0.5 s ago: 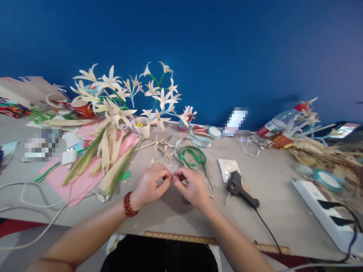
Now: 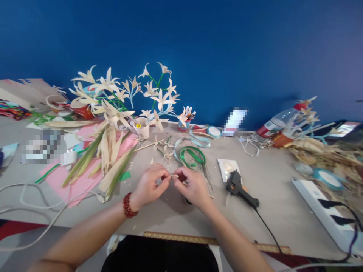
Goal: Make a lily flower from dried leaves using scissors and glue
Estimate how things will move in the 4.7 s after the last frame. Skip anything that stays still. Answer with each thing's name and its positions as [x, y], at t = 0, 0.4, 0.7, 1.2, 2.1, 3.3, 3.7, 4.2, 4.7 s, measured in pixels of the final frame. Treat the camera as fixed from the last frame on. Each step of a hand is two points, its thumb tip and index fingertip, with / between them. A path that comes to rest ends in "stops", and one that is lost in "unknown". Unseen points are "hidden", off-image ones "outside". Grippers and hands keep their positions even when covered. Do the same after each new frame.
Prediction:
small dried husk petal: [173, 176] [168, 173] [172, 177] [171, 177] [171, 175] [172, 176] [171, 178] [173, 175] [162, 171]
left hand: [170, 177]/[168, 183] [165, 174]/[163, 180] [168, 177]/[166, 183] [169, 178]/[167, 184] [167, 174]/[165, 181] [168, 175]/[171, 176] [168, 178]/[171, 179] [166, 174]/[168, 170] [161, 170]/[162, 173]
right hand: [175, 179]/[174, 180] [185, 172]/[183, 172] [176, 176]/[175, 178] [173, 176]/[172, 180] [178, 179]/[171, 174] [177, 177]/[175, 177] [174, 179]/[173, 181] [177, 176]/[178, 179] [182, 173]/[183, 177]

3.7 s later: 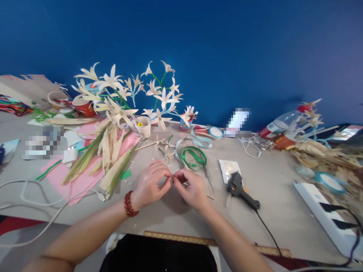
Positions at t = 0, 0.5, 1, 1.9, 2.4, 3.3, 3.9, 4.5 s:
small dried husk petal: [172, 178] [174, 175] [163, 171] [173, 176] stops
left hand: [170, 178]/[172, 179] [167, 173]/[169, 170] [163, 170]/[164, 173] [170, 175]/[169, 180] [171, 176]/[172, 178] [170, 175]/[171, 178] [168, 176]/[168, 179] [168, 176]/[168, 179]
right hand: [175, 179]/[174, 181] [179, 176]/[180, 179] [183, 173]/[184, 177] [176, 178]/[177, 182] [176, 178]/[177, 181] [176, 176]/[178, 180] [187, 172]/[186, 175] [180, 175]/[179, 176]

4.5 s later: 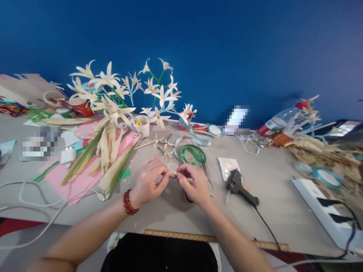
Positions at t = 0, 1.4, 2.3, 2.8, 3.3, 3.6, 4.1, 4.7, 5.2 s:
small dried husk petal: [172, 174] [172, 173] [170, 176] [175, 180] [170, 168] [168, 167] stops
black-handled scissors: [187, 196] [187, 196] [187, 196] [187, 196] [192, 185] [191, 186] [191, 190] [177, 190] [178, 190]
left hand: [167, 174]/[168, 178] [167, 174]/[175, 169] [171, 177]/[172, 176] [174, 180]/[172, 183] [171, 173]/[168, 173] [169, 172]/[167, 173] [167, 171]/[165, 171] stops
right hand: [179, 173]/[178, 174] [176, 174]/[177, 178] [174, 179]/[176, 180] [180, 173]/[179, 172] [195, 194]/[198, 192] [200, 196]/[200, 190] [190, 202]/[191, 197] [177, 198]/[185, 195] [177, 198]/[185, 199]

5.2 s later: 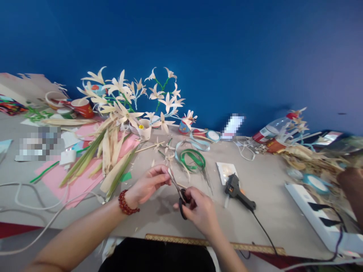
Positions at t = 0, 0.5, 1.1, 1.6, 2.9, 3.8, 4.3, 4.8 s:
small dried husk petal: [170, 172] [170, 172] [170, 172] [171, 174] [171, 175] [172, 177] stops
left hand: [170, 175]/[169, 175] [170, 176]/[168, 175] [170, 176]/[168, 175] [171, 177]/[170, 177] [173, 178]/[171, 178] [173, 181]/[171, 181] [174, 183]/[171, 183] [174, 184]/[172, 184]

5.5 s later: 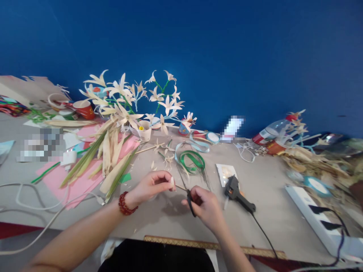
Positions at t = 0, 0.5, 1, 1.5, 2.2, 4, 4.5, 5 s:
small dried husk petal: [172, 182] [172, 181] [163, 166] [173, 174] [170, 175] [154, 170] stops
black-handled scissors: [188, 194] [188, 191] [186, 197] [181, 193] [178, 195] [181, 205] [182, 206] [189, 189]
left hand: [174, 185]/[172, 187] [174, 179]/[172, 186] [162, 164]/[161, 167] [171, 174]/[170, 173] [169, 175]/[169, 176] [156, 164]/[153, 168] [141, 153]/[141, 154] [116, 166]/[107, 172]
right hand: [183, 199]/[194, 204] [194, 199]/[198, 194] [188, 204]/[193, 204] [177, 203]/[184, 198] [173, 205]/[184, 200] [189, 213]/[186, 204] [191, 211]/[190, 207] [196, 193]/[196, 192]

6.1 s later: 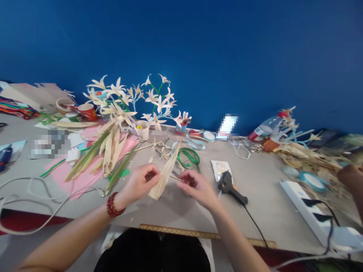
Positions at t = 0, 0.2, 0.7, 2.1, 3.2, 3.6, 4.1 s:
wide dried corn husk: [164, 175] [171, 171] [175, 168] [112, 159] [109, 163] stops
thin dried husk strip: hidden hidden hidden [214, 159] [183, 167] [190, 178] [189, 186]
left hand: [161, 174]/[158, 179] [166, 173]/[163, 177] [171, 176]/[167, 180] [107, 170]/[104, 167] [177, 179]/[174, 184] [178, 194]/[177, 195] [176, 194]/[176, 198]
right hand: [179, 184]/[180, 180] [172, 180]/[175, 182] [173, 179]/[177, 181] [209, 162]/[212, 167] [179, 180]/[177, 178] [182, 190]/[183, 193] [186, 189]/[187, 198]

